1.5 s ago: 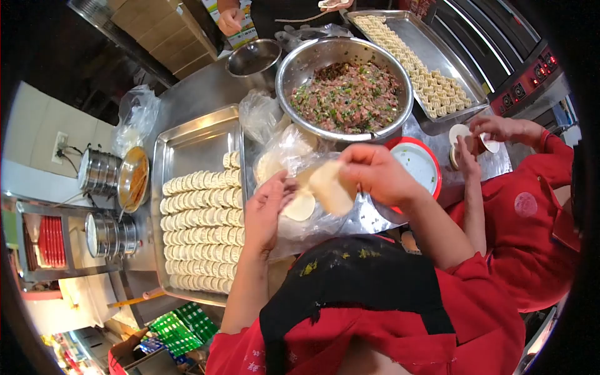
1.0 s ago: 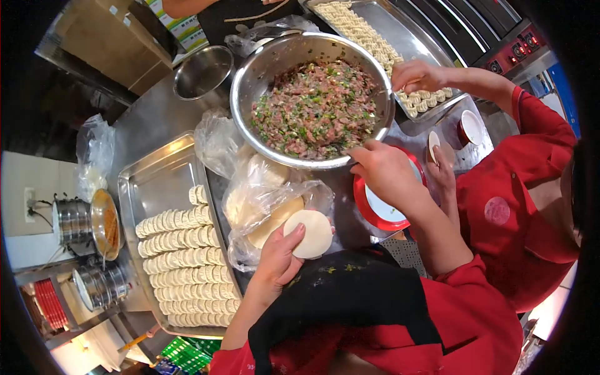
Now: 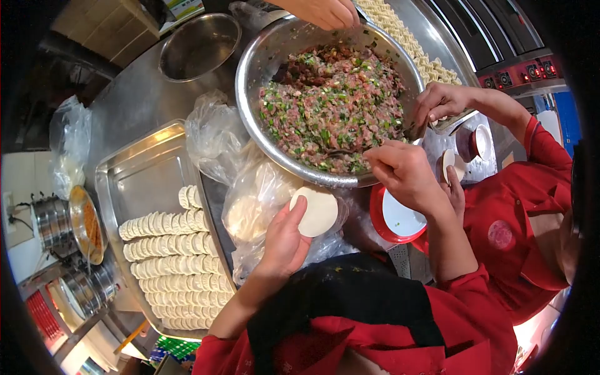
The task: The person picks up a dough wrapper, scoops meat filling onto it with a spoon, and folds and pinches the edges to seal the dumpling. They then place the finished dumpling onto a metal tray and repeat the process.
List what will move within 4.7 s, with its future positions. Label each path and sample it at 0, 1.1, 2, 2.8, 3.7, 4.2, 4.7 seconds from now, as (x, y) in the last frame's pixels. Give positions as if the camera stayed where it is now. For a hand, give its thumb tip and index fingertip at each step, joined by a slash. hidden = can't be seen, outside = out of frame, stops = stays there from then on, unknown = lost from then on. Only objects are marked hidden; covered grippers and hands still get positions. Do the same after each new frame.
round dough wrapper (dumpling): (314, 211) (311, 212) (330, 178) (331, 198) (329, 205) (331, 246) (341, 269)
metal spoon: (349, 152) (365, 150) (354, 209) (360, 218) (364, 246) (374, 321) (381, 319)
left hand: (299, 197)/(314, 191) (293, 199)/(311, 191) (296, 166)/(322, 149) (297, 178)/(335, 166) (293, 189)/(332, 174) (294, 237)/(336, 220) (310, 260)/(350, 246)
right hand: (373, 167)/(374, 167) (390, 145)/(386, 150) (370, 227)/(365, 213) (383, 226)/(377, 218) (381, 244)/(376, 239) (389, 290)/(388, 294) (405, 294)/(395, 287)

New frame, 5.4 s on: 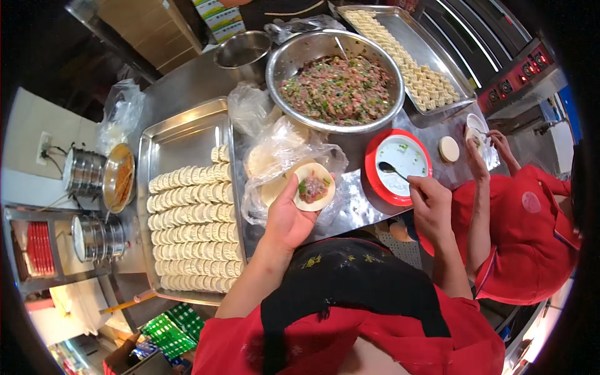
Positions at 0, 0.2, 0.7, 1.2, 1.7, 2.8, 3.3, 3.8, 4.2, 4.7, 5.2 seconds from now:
round dough wrapper (dumpling): (312, 187) (307, 187) (297, 203) (312, 202) (291, 183) (281, 215) (293, 231) (303, 236) (306, 228) (302, 222) (307, 221)
metal spoon: (398, 174) (340, 175) (298, 181) (352, 116) (363, 116) (371, 127) stops
left hand: (291, 173)/(313, 166) (286, 174)/(306, 165) (240, 180)/(299, 172) (255, 182)/(313, 176) (243, 185)/(280, 162) (254, 212)/(271, 191) (306, 237)/(297, 211) (321, 252)/(310, 229) (322, 238)/(314, 222) (316, 227)/(309, 210) (317, 226)/(314, 211)
right hand: (415, 188)/(412, 179) (371, 188)/(364, 179) (332, 170)/(322, 168) (369, 118)/(362, 111) (364, 124)/(368, 124) (303, 216)/(303, 213) (321, 210)/(323, 206) (334, 244)/(331, 221) (328, 229)/(320, 205) (323, 221)/(316, 204) (329, 218)/(323, 204)

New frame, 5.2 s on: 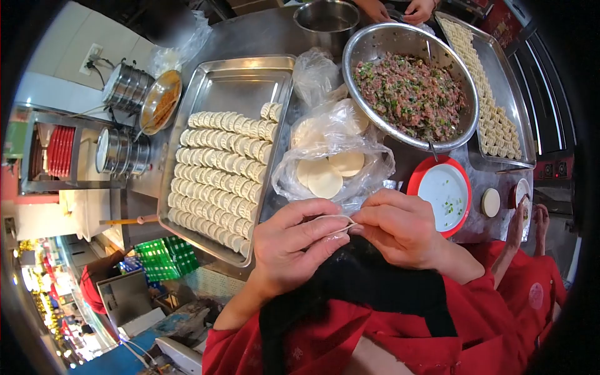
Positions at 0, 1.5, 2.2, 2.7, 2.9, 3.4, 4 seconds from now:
round dough wrapper (dumpling): (333, 226) (339, 235) (345, 236) (341, 237) (334, 238) (327, 244) hidden
left hand: (340, 234)/(344, 220) (337, 244)/(342, 231) (336, 248)/(340, 235) (335, 250)/(338, 240) (331, 251)/(335, 239) (319, 253)/(330, 243) (318, 255)/(331, 246)
right hand: (355, 232)/(356, 217) (363, 242)/(362, 229) (356, 244)/(357, 230) (350, 245)/(348, 232) (355, 246)/(352, 235) (348, 248)/(342, 236) (342, 252)/(339, 246)

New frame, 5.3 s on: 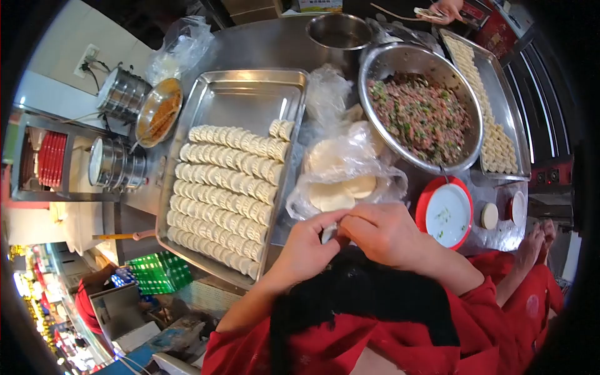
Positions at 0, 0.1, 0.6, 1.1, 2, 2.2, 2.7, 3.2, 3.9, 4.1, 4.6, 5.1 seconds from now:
round dough wrapper (dumpling): (329, 231) (324, 213) (266, 121) (273, 128) (265, 125) stops
metal spoon: (442, 172) (442, 172) (442, 172) (442, 172) (442, 172) (442, 172) (450, 155) (440, 151) (440, 148) (441, 150) (428, 158) (422, 169)
round dough wrapper: (337, 202) (337, 202) (337, 202) (337, 202) (343, 196) (340, 215) (383, 196) (391, 183) (392, 184) (396, 182) (396, 179) (394, 183)
left hand: (339, 239)/(348, 214) (332, 225)/(335, 205) (267, 120)/(265, 112) (267, 131)/(272, 118) (316, 211)/(328, 215) (322, 190)/(352, 194) (385, 175)/(391, 178) (388, 162)/(397, 167) (389, 165)/(402, 173) (392, 164)/(408, 171) (389, 154)/(403, 160) (385, 157)/(402, 160)
right hand: (348, 239)/(353, 231) (345, 226)/(353, 217) (354, 196)/(358, 189) (365, 212)/(364, 206) (346, 211)/(346, 206) (353, 239)/(355, 234) (455, 168)/(455, 164) (450, 170)/(451, 162) (454, 161)/(451, 155) (455, 162)/(452, 155) (444, 165)/(439, 164) (443, 181)/(438, 177)

